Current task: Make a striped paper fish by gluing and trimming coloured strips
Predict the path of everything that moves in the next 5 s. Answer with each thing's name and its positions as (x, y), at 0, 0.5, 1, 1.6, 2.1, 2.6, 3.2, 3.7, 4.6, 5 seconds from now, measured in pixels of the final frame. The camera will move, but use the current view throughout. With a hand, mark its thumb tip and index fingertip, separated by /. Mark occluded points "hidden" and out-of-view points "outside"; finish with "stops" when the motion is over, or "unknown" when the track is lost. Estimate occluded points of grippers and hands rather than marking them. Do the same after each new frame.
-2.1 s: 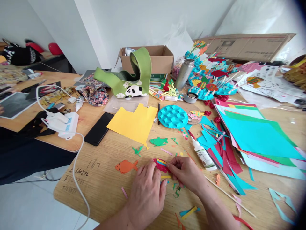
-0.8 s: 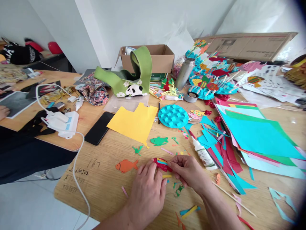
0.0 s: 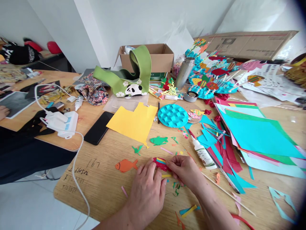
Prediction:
left hand: (164, 179)/(163, 171) (163, 180)/(162, 171) (163, 179)/(162, 171) (164, 179)/(161, 167) (165, 180)/(163, 167) (165, 181)/(163, 167) (165, 180)/(163, 167) (165, 180)/(163, 167) (165, 181)/(163, 164) (165, 181)/(163, 164)

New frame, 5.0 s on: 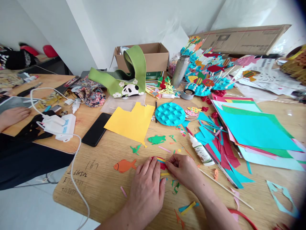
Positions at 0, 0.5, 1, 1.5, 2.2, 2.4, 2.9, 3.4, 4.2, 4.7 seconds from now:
left hand: (164, 179)/(161, 162) (164, 178)/(161, 162) (164, 179)/(161, 163) (164, 179)/(161, 163) (164, 179)/(160, 163) (163, 179)/(161, 164) (164, 178)/(161, 163) (163, 178)/(160, 163) (163, 179)/(161, 164) (163, 180)/(163, 171)
right hand: (166, 161)/(168, 168) (168, 159)/(170, 167) (166, 160)/(169, 167) (167, 158)/(169, 162) (168, 159)/(163, 159) (167, 161)/(161, 166) (170, 163)/(162, 166) (171, 164)/(163, 167) (166, 159)/(159, 152) (165, 159)/(159, 149)

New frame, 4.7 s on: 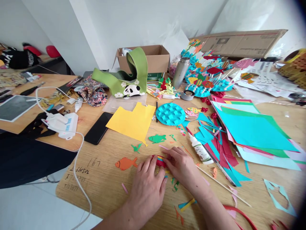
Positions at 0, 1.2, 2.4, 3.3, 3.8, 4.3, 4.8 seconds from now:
left hand: (164, 177)/(164, 169) (164, 177)/(164, 170) (152, 160)/(154, 163) (153, 160)/(154, 147) (156, 164)/(156, 148) (153, 162)/(154, 149) (153, 164)/(154, 164)
right hand: (166, 158)/(160, 148) (170, 158)/(165, 158) (166, 170)/(164, 174) (166, 162)/(164, 151) (167, 161)/(167, 147) (168, 170)/(165, 173) (170, 176)/(168, 180)

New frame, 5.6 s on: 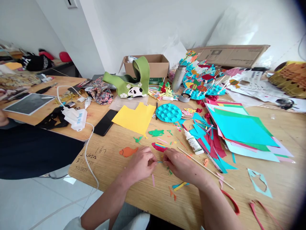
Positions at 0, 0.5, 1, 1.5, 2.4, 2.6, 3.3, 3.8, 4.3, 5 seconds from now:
blue paper strip: (159, 162) (160, 159) (161, 146) (160, 145) (159, 147) (159, 148) (160, 148) (162, 157) (159, 165) (160, 166)
left hand: (155, 162)/(155, 164) (154, 159)/(154, 162) (151, 152)/(158, 145) (149, 154)/(156, 144) (149, 155)/(157, 145) (149, 156)/(157, 145) (151, 156)/(157, 145) (148, 155)/(156, 144) (147, 152)/(156, 145) (147, 150)/(154, 143)
right hand: (166, 159)/(166, 164) (165, 157)/(165, 161) (167, 145)/(168, 151) (165, 144)/(165, 150) (164, 147)/(163, 152) (164, 146)/(163, 152) (164, 146)/(164, 152) (165, 154)/(168, 160) (165, 163)/(168, 167) (170, 149)/(168, 150)

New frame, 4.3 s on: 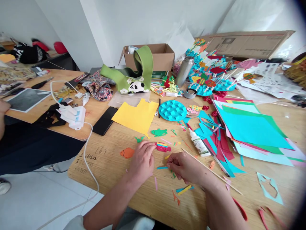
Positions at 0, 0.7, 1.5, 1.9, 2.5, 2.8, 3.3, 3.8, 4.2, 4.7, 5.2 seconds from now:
yellow paper strip: (167, 157) (169, 156) (168, 158) (169, 160) (168, 162) (168, 162) (164, 154) (163, 154) (160, 149) (158, 149) (157, 149)
left hand: (149, 154)/(159, 146) (149, 151)/(157, 144) (149, 151)/(157, 145) (150, 151)/(157, 145) (150, 152)/(157, 150) (149, 153)/(157, 148) (155, 156)/(159, 150) (158, 154)/(160, 155) (152, 149)/(155, 147) (143, 153)/(152, 141) (145, 156)/(153, 146)
right hand: (168, 165)/(172, 171) (174, 151)/(172, 152) (175, 155)/(173, 158) (176, 157)/(174, 162) (172, 160)/(171, 164) (174, 159)/(172, 164) (171, 154)/(171, 159) (172, 148)/(169, 148) (167, 151)/(168, 156) (160, 150)/(165, 157) (159, 150)/(165, 157)

